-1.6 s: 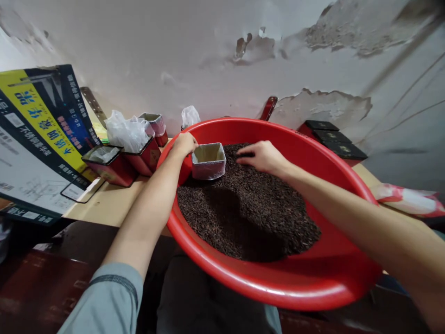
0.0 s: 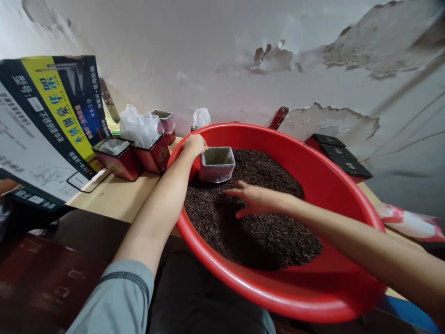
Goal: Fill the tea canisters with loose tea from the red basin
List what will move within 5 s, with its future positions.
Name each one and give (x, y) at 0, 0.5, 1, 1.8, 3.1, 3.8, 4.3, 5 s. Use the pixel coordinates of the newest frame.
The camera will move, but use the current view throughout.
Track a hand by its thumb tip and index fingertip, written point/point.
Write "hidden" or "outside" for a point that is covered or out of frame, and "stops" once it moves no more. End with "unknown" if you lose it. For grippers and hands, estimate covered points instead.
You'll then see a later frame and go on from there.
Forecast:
right hand: (238, 215)/(225, 192) (237, 199)/(228, 202) (230, 173)/(225, 169) (228, 179)/(219, 178) (238, 199)/(229, 200) (237, 226)/(232, 196) (248, 218)/(239, 213) (234, 163)/(233, 158)

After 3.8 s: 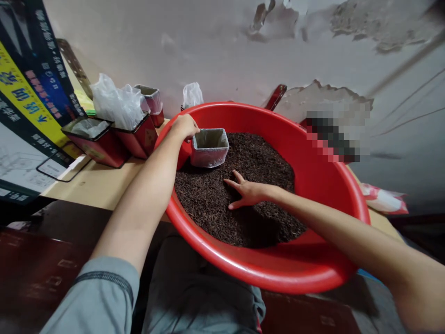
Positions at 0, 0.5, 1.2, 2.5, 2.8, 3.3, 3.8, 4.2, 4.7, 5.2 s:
right hand: (230, 209)/(225, 180) (241, 201)/(232, 196) (227, 145)/(227, 140) (223, 138)/(217, 129) (242, 208)/(241, 179) (246, 205)/(230, 188) (218, 136)/(210, 127) (233, 191)/(241, 170) (232, 195)/(224, 184) (215, 128)/(207, 124)

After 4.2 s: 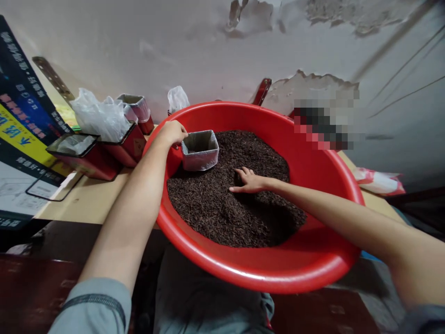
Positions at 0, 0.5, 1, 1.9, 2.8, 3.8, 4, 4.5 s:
right hand: (228, 192)/(235, 170) (227, 196)/(218, 186) (201, 133)/(193, 130) (204, 136)/(192, 128) (227, 190)/(216, 180) (207, 146)/(209, 152) (198, 131)/(195, 115) (246, 182)/(232, 179)

